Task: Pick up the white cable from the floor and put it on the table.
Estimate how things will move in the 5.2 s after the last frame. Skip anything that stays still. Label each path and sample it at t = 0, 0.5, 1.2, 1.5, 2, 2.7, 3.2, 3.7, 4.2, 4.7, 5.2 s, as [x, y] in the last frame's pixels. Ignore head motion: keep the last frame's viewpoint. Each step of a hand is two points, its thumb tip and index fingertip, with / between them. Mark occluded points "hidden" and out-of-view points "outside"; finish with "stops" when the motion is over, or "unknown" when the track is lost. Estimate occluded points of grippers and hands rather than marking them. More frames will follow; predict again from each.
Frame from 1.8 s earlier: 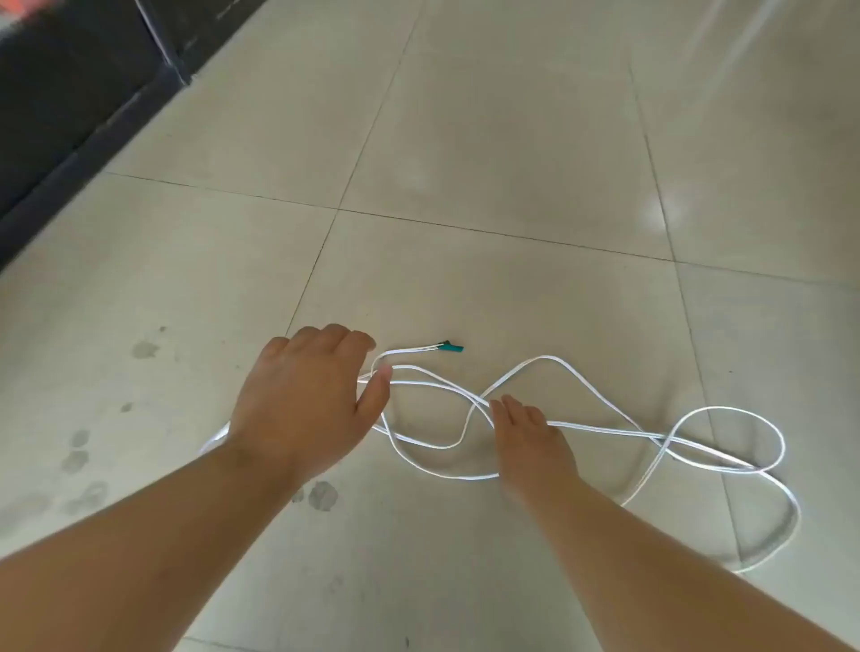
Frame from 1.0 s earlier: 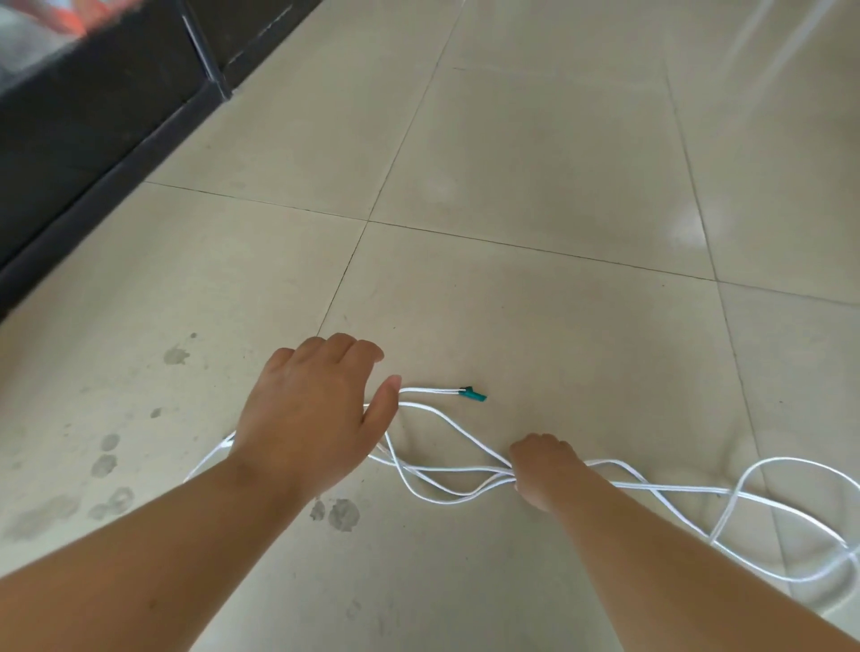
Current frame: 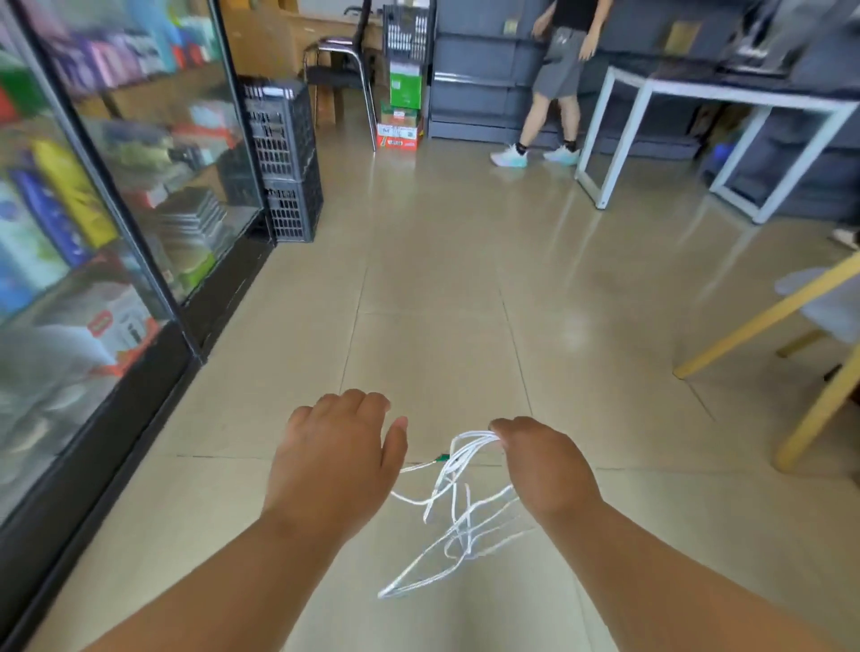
white cable with green connector: [464, 457] [715, 5] outside outside [769, 7] [762, 19] [767, 20] [754, 23] [773, 33] [791, 29] [781, 25]
left hand: [393, 423]/[376, 438] outside outside outside outside outside outside outside outside outside/[765, 5] [765, 1]/[755, 9]
right hand: [515, 445]/[487, 430] outside outside outside outside outside outside [800, 4]/[792, 9] [814, 18]/[807, 17] [825, 18]/[819, 19] [809, 6]/[804, 10]

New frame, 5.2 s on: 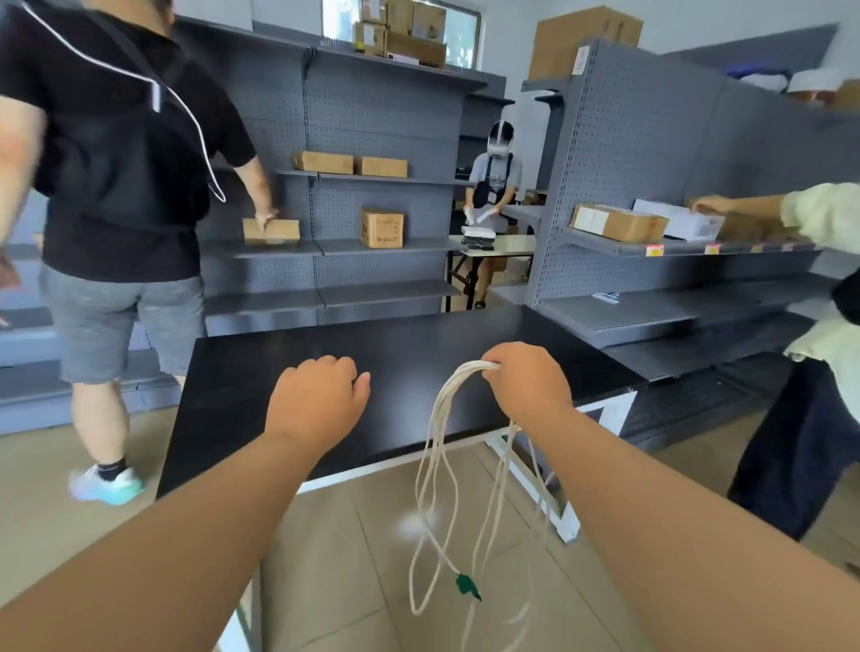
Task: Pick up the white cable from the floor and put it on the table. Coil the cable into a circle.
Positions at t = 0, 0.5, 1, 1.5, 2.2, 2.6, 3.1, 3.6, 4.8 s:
white cable with green connector: [437, 444] [349, 281] [330, 321] [365, 356] [365, 371] [360, 380] [359, 383] [363, 317] [357, 243]
left hand: [362, 366]/[342, 387] [262, 217]/[246, 237] [260, 239]/[247, 251] [314, 286]/[303, 297] [313, 306]/[303, 318] [281, 312]/[271, 324] [283, 307]/[274, 318] [318, 272]/[314, 277] [351, 226]/[359, 228]
right hand: [498, 372]/[490, 382] [362, 192]/[355, 198] [343, 257]/[339, 263] [405, 319]/[405, 324] [378, 341]/[380, 346] [354, 358]/[359, 362] [363, 355]/[361, 359] [350, 283]/[349, 283] [388, 194]/[386, 197]

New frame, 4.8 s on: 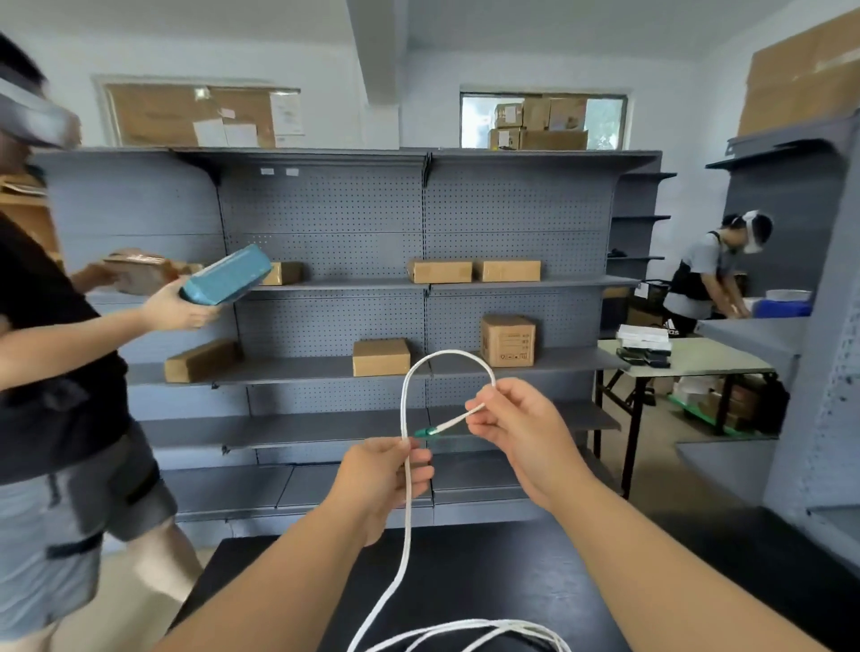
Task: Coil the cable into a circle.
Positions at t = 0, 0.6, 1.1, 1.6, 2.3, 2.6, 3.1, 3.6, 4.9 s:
white cable with green connector: [407, 497] [390, 480] [389, 470] [391, 485] [387, 483] [392, 478] [428, 457] [439, 447] [454, 435]
left hand: [407, 441]/[423, 444] [367, 405]/[380, 401] [395, 392]/[406, 407] [423, 402]/[413, 414] [432, 400]/[420, 409] [428, 416]/[424, 419] [428, 434]/[428, 442] [421, 394]/[425, 403] [455, 406]/[453, 411]
right hand: [479, 388]/[473, 399] [446, 423]/[435, 431] [433, 423]/[436, 404] [433, 399]/[423, 393] [431, 396]/[433, 412] [446, 383]/[447, 411] [505, 360]/[504, 381] [518, 401]/[509, 403] [491, 366]/[512, 393]

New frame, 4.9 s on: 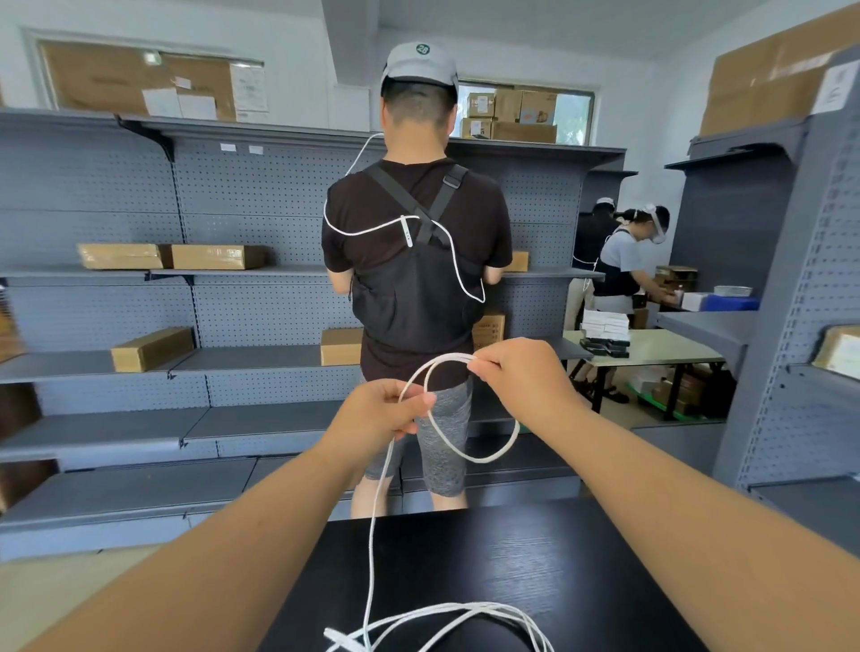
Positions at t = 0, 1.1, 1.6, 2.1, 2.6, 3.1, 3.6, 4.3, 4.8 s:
white cable with green connector: [433, 423] [420, 417] [410, 427] [408, 436] [405, 438] [406, 429] [402, 431] [398, 443] [409, 440]
left hand: [434, 395]/[431, 399] [413, 371]/[418, 366] [404, 362]/[406, 364] [402, 378]/[404, 378] [400, 381]/[402, 385] [398, 370]/[402, 372] [405, 358]/[412, 362] [415, 367]/[419, 374] [416, 379]/[420, 389]
right hand: [470, 354]/[491, 381] [499, 356]/[488, 358] [482, 375]/[473, 381] [470, 385]/[463, 383] [461, 387]/[465, 384] [464, 399]/[471, 395] [461, 392]/[469, 394] [463, 360]/[462, 380] [464, 355]/[479, 382]

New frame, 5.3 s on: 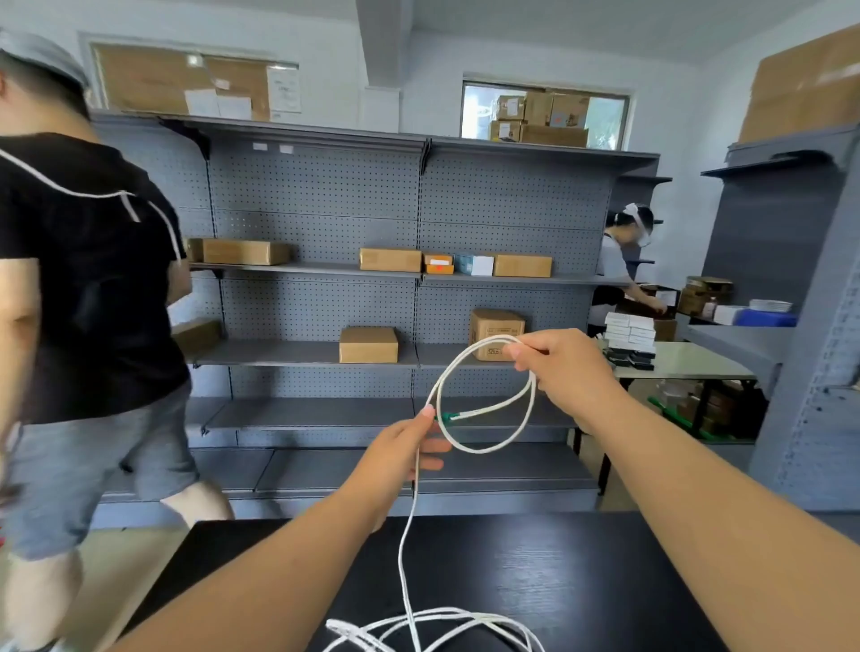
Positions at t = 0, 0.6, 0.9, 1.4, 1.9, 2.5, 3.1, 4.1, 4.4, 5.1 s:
white cable with green connector: [446, 433] [431, 433] [420, 438] [412, 449] [419, 452] [434, 453] [426, 458] stops
left hand: [433, 402]/[452, 426] [406, 371]/[432, 380] [394, 357]/[420, 362] [398, 350]/[419, 359] [421, 374]/[437, 383] [438, 378]/[458, 380] [422, 369]/[448, 374] [443, 395]/[452, 389] [440, 397]/[451, 380] [435, 385]/[444, 366]
right hand: [509, 340]/[498, 354] [500, 364]/[488, 365] [472, 394]/[465, 403] [461, 359]/[449, 352] [483, 366]/[460, 374] [484, 356]/[467, 357] [475, 359]/[463, 361] [490, 364]/[472, 361] [485, 368]/[466, 368] [487, 376]/[473, 367]

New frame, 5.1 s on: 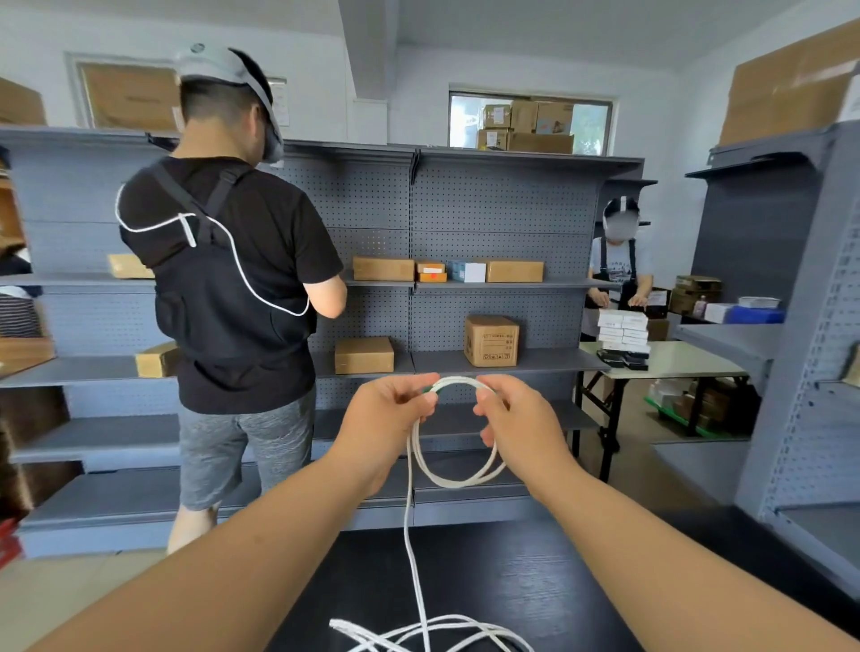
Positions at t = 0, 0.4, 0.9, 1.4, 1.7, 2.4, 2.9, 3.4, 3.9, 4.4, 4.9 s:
white cable with green connector: [427, 470] [420, 495] [433, 487] [441, 450] [440, 459] [414, 465] [424, 477] [435, 449] [428, 447] [402, 493] [382, 466]
left hand: [432, 395]/[441, 375] [439, 398]/[444, 388] [434, 423]/[448, 432] [435, 421]/[441, 426] [418, 403]/[429, 405] [420, 374]/[425, 373] [426, 411]/[432, 417] [425, 379]/[435, 408] [421, 363]/[433, 380] [419, 380]/[422, 399] [372, 430]/[381, 437]
right hand: [483, 384]/[469, 376] [453, 390]/[448, 394] [470, 381]/[471, 397] [502, 361]/[498, 381] [510, 379]/[494, 386] [468, 394]/[473, 378] [472, 384]/[480, 404] [501, 357]/[490, 372] [497, 378]/[487, 387] [445, 385]/[441, 400] [423, 363]/[426, 388]

